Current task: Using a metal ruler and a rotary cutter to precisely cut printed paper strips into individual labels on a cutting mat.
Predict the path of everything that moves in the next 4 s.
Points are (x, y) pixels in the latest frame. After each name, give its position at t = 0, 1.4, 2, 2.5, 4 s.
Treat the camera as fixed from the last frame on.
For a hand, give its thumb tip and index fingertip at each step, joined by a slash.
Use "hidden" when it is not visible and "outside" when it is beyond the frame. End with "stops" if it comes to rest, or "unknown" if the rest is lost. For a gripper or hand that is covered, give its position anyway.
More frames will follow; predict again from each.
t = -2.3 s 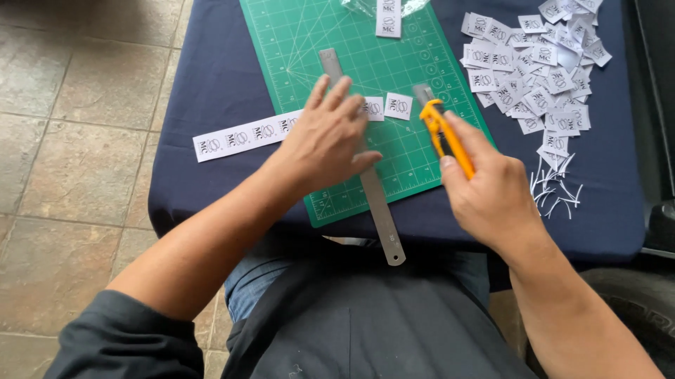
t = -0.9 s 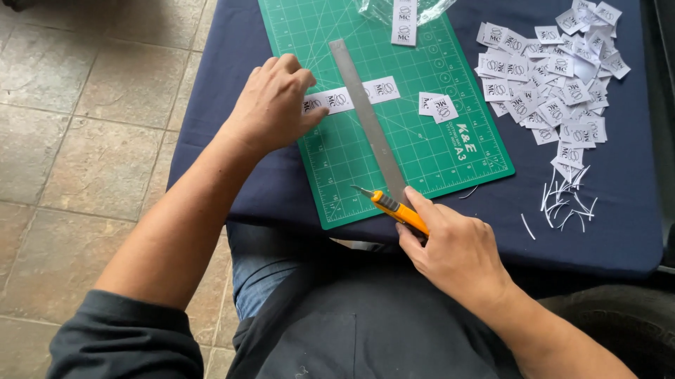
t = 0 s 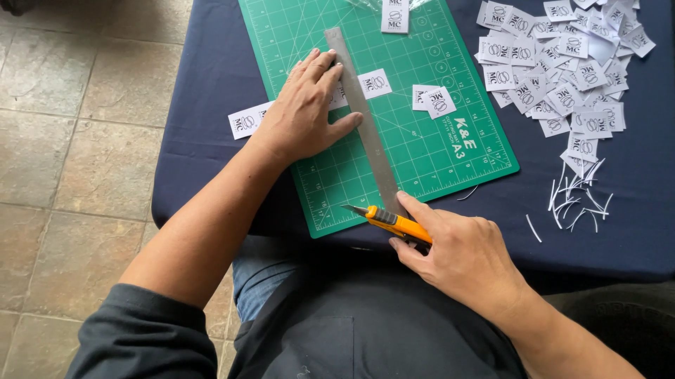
orange utility knife: (394, 222) (374, 102) (374, 101) (376, 116) (359, 201)
metal ruler: (368, 132) (367, 141) (367, 141) (367, 141) (341, 145)
printed paper label strip: (306, 105) (250, 125) stops
left hand: (361, 120)/(341, 64) (363, 119)/(341, 65) (365, 117)/(341, 63) (369, 117)/(343, 61) (343, 130)/(315, 85)
right hand: (398, 243)/(401, 194) (394, 128)/(380, 87) (394, 123)/(380, 89) (396, 144)/(385, 104) (363, 221)/(368, 182)

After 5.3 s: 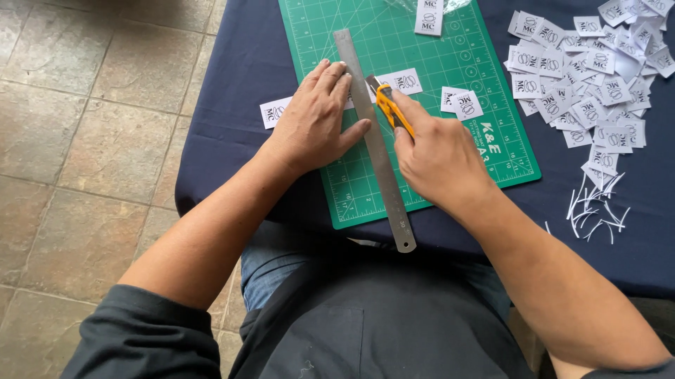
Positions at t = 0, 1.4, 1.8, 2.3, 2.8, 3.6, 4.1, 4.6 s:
orange utility knife: (390, 107) (389, 132) (397, 167) (361, 196) (361, 194) (375, 121) (357, 113) (348, 112)
metal ruler: (374, 141) (374, 141) (374, 141) (348, 150) stops
left hand: (372, 123)/(352, 77) (373, 123)/(350, 70) (344, 121)/(327, 74) (338, 138)/(320, 92) (344, 136)/(327, 90) stops
right hand: (400, 130)/(394, 89) (402, 163)/(394, 122) (392, 192)/(408, 167) (352, 217)/(368, 180) (360, 216)/(367, 175) (382, 146)/(381, 101) (373, 138)/(358, 94) (367, 141)/(355, 104)

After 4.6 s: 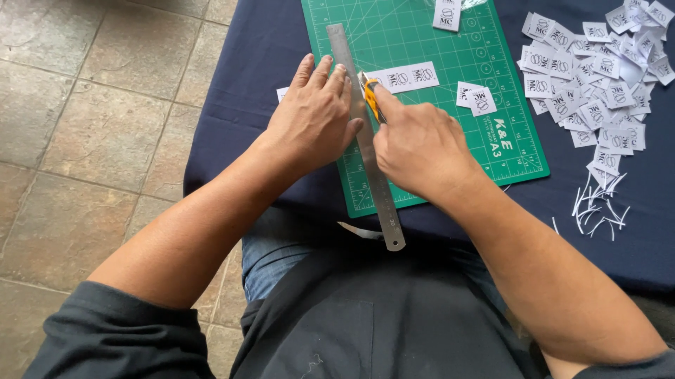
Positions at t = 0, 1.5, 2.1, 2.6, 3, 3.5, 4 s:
orange utility knife: (371, 100) (573, 141) (479, 198) (390, 207) (455, 183) (455, 199) (439, 203)
metal ruler: (365, 138) (365, 138) (365, 138) (367, 134) (417, 115) (426, 124) (418, 122)
printed paper label strip: (283, 95) (283, 95) (283, 95) (316, 93) (369, 86) (394, 81) (398, 80)
small white printed label: (424, 75) (530, 96) (560, 98) stops
small white printed label: (399, 79) (503, 97) (532, 104) stops
small white printed label: (374, 81) (472, 85) (503, 98) stops
left hand: (364, 124)/(349, 75) (502, 165)/(493, 103) (364, 107)/(368, 78) (311, 110)/(296, 89) (363, 103)/(345, 77) (369, 116)/(361, 57) (405, 108)/(394, 52)
right hand: (391, 130)/(378, 93) (570, 158)/(587, 123) (464, 222)/(480, 195) (393, 232)/(405, 184) (455, 206)/(457, 190) (453, 217)/(462, 185) (439, 220)/(448, 181)

